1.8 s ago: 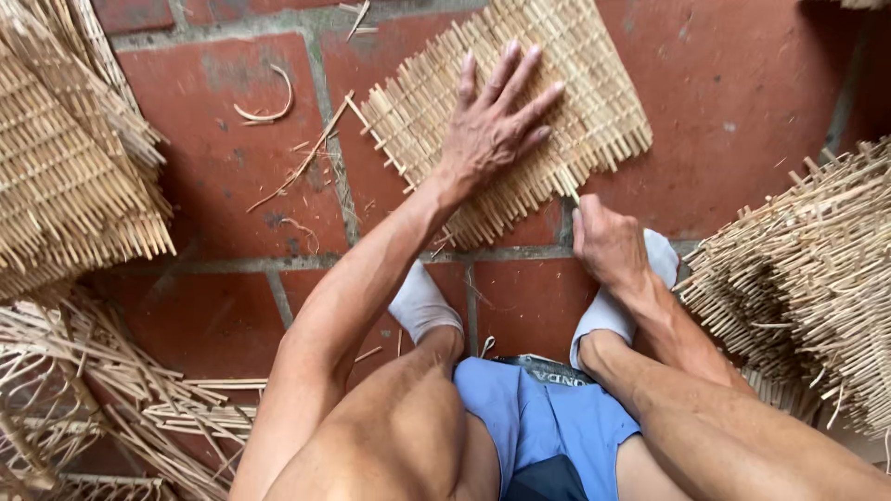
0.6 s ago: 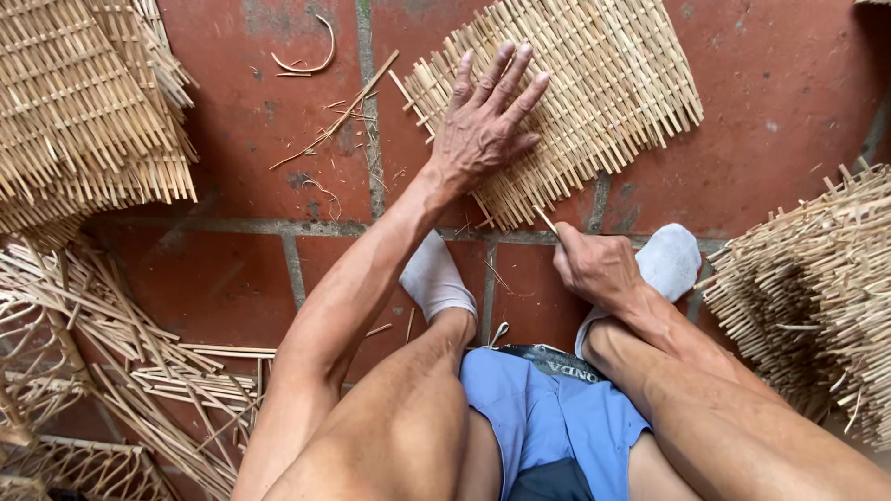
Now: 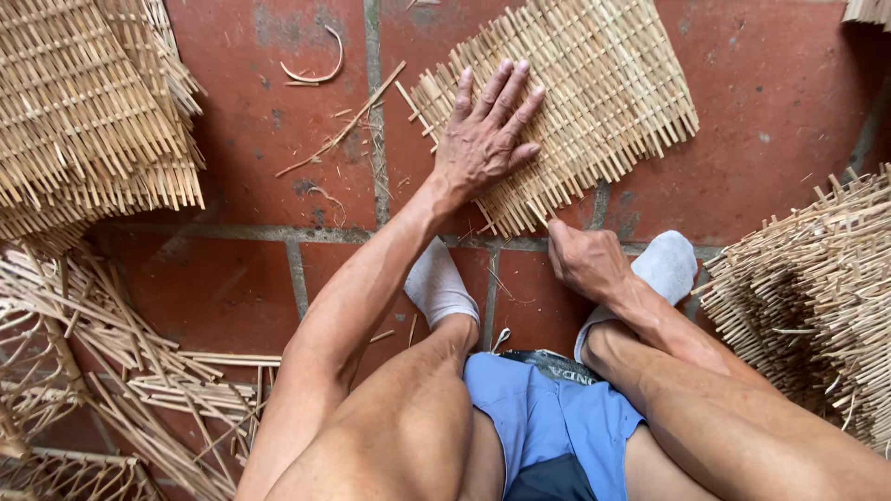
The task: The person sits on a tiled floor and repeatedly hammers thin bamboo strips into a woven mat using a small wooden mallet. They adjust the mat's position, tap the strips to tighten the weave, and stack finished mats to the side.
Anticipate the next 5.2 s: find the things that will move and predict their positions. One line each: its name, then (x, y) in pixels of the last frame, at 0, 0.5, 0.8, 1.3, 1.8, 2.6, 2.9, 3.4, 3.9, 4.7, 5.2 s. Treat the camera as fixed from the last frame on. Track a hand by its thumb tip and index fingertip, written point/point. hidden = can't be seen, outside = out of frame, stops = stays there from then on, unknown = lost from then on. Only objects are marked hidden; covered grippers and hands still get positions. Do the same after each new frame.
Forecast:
woven bamboo mat: (548, 106) (550, 104) (545, 108) (546, 103) (540, 130) (553, 176) (551, 179) (550, 179) (552, 180) (558, 176) (560, 173)
small flat wooden stick mallet: (542, 216) (524, 231) (571, 216) (636, 184) (688, 161) (746, 53) (677, 47) (665, 57) (638, 47) (617, 27) (599, 49)
left hand: (543, 148)/(540, 85) (537, 147)/(539, 82) (558, 139)/(555, 76) (573, 142)/(572, 75) (574, 171)/(596, 112) (572, 237)/(583, 158) (572, 235)/(592, 177) (571, 235)/(593, 179) (576, 237)/(598, 185) stops
right hand: (554, 243)/(561, 244) (539, 246)/(551, 246) (577, 239)/(587, 242) (637, 208)/(643, 214) (689, 179)/(691, 176) (733, 36)/(709, 59) (666, 51)/(671, 71) (663, 49)/(666, 70) (637, 40)/(637, 62) (614, 20)/(614, 41) (593, 43)/(597, 58)

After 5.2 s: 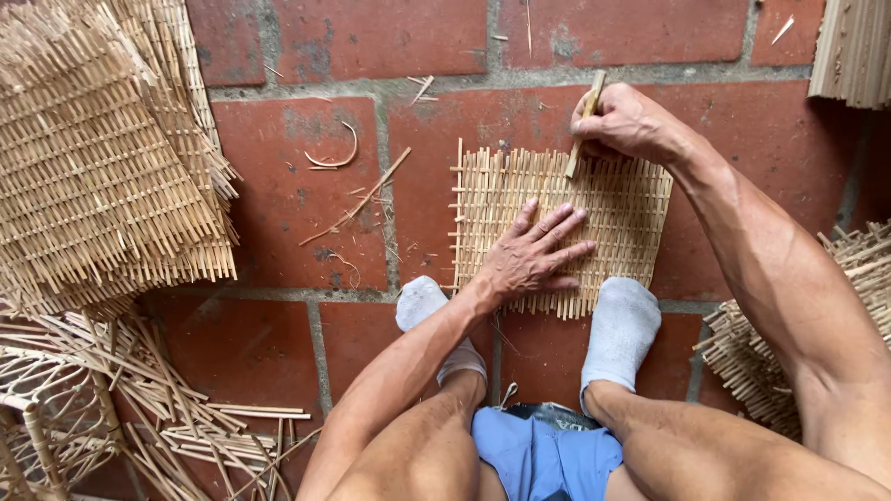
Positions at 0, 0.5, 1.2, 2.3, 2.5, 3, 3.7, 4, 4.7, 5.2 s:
small flat wooden stick mallet: (585, 124) (556, 109) (528, 114) (556, 93) (564, 110) (553, 122) (606, 109) (591, 128) (650, 129) (641, 126)
left hand: (578, 286)/(594, 237) (564, 277)/(566, 221) (566, 274)/(566, 221) (566, 274)/(566, 217) (564, 273)/(563, 215) (561, 277)/(559, 219) (577, 283)/(573, 225) (577, 280)/(572, 224) (600, 279)/(602, 220) (600, 282)/(600, 219)
right hand: (578, 120)/(583, 131) (541, 109)/(547, 125) (514, 112)/(521, 123) (538, 94)/(543, 109) (548, 118)/(553, 136) (545, 114)/(550, 130) (592, 121)/(599, 142) (587, 125)/(596, 150) (645, 125)/(643, 144) (631, 127)/(634, 149)

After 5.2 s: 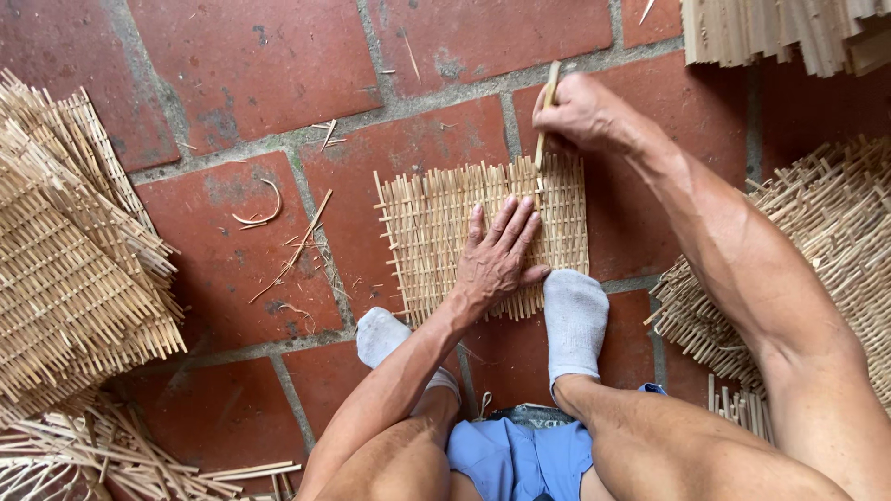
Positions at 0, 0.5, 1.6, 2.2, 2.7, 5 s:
woven bamboo mat: (61, 276) (61, 276) (61, 276) (61, 276) (61, 276) (32, 226)
small flat wooden stick mallet: (546, 116) (565, 109) (575, 94) (616, 85) hidden hidden
left hand: (548, 269)/(534, 210) (558, 263)/(555, 208) (556, 264)/(550, 197) (542, 246)/(542, 201) (379, 255)/(376, 237) outside
right hand: (537, 119)/(546, 138) (554, 108)/(556, 122) (560, 98)/(565, 118) (607, 82)/(603, 109) (562, 216)/(567, 215) unknown

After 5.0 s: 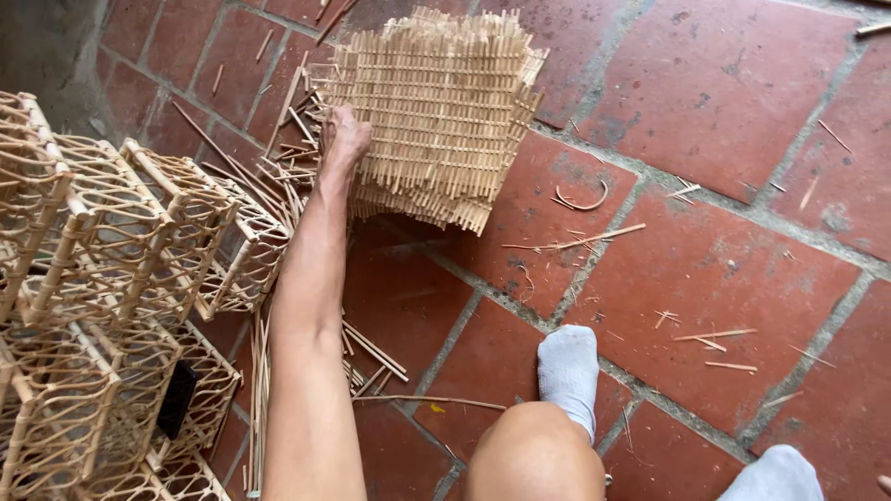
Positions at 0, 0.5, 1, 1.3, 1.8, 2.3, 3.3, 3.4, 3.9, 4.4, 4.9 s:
woven bamboo mat: (429, 114) (436, 107) (727, 323) (727, 375) (762, 371) (742, 357) (734, 371) (734, 371) (741, 369) (738, 370) (730, 367)
small flat wooden stick mallet: hidden (863, 466) outside outside outside outside outside (858, 303) (801, 314) (852, 312) outside
left hand: (356, 121)/(353, 113) (385, 101)/(387, 93) (608, 286)/(614, 274) (624, 319)/(626, 317) (640, 341)/(651, 330) (616, 327)/(636, 303) (764, 452)/(800, 404) (764, 452)/(797, 402) (771, 446)/(795, 396) (769, 448)/(793, 398) (781, 443)/(806, 389)

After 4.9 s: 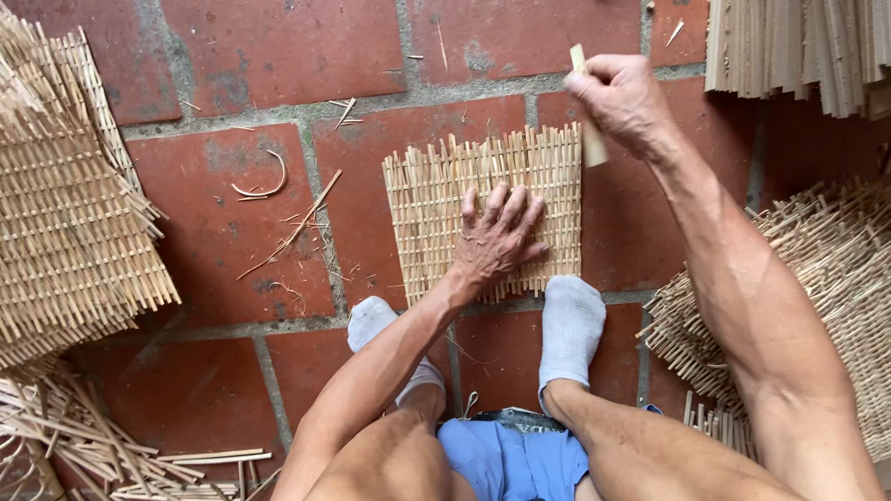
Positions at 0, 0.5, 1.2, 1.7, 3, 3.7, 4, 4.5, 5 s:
small flat wooden stick mallet: (586, 106) (562, 89) (577, 71) (571, 80) (524, 101) (487, 97) (477, 77) (451, 99) (438, 100)
left hand: (548, 247)/(538, 195) (547, 251)/(539, 196) (553, 240)/(559, 199) (574, 254)/(585, 205) (543, 262)/(539, 202) (523, 250)/(506, 189) (515, 247)/(495, 184) (500, 247)/(470, 184) (494, 250)/(459, 185)
right hand: (574, 79)/(575, 93) (564, 64)/(567, 85) (576, 48)/(577, 71) (578, 46)/(586, 73) (528, 69)/(532, 84) (484, 75)/(490, 89) (478, 57)/(481, 71) (447, 75)/(454, 88) (432, 75)/(443, 86)

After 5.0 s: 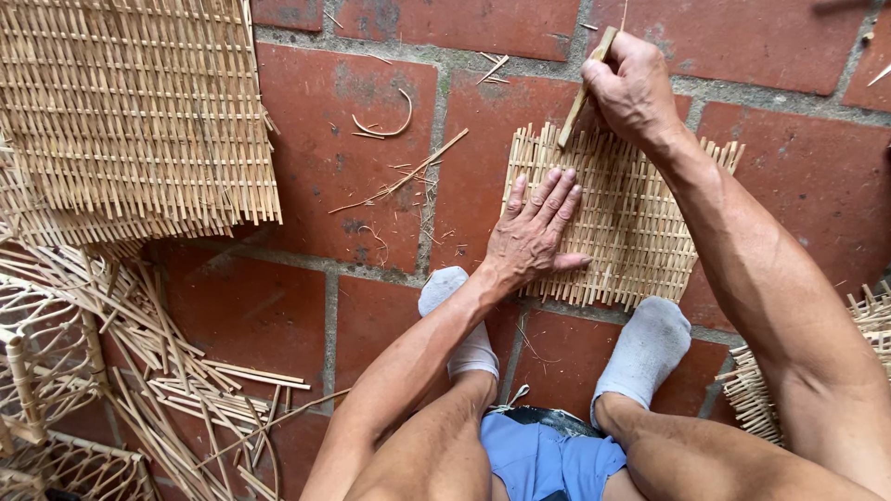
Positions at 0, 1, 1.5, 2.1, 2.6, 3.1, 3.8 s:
woven bamboo mat: (613, 218) (613, 221) (611, 220) (607, 220) (607, 224) (602, 224) (591, 221)
small flat wooden stick mallet: (585, 88) (569, 84) (554, 90) (608, 86) (595, 100) (711, 83) (730, 136)
left hand: (589, 260)/(574, 184) (590, 258)/(574, 183) (589, 259)/(572, 183) (596, 248)/(577, 182) (594, 251)/(578, 185) (605, 257)/(595, 192) (612, 272)/(625, 216)
right hand: (590, 58)/(596, 73) (572, 54)/(575, 68) (562, 60)/(562, 71) (619, 53)/(620, 73) (612, 66)/(612, 85) (730, 50)/(721, 72) (748, 112)/(738, 127)

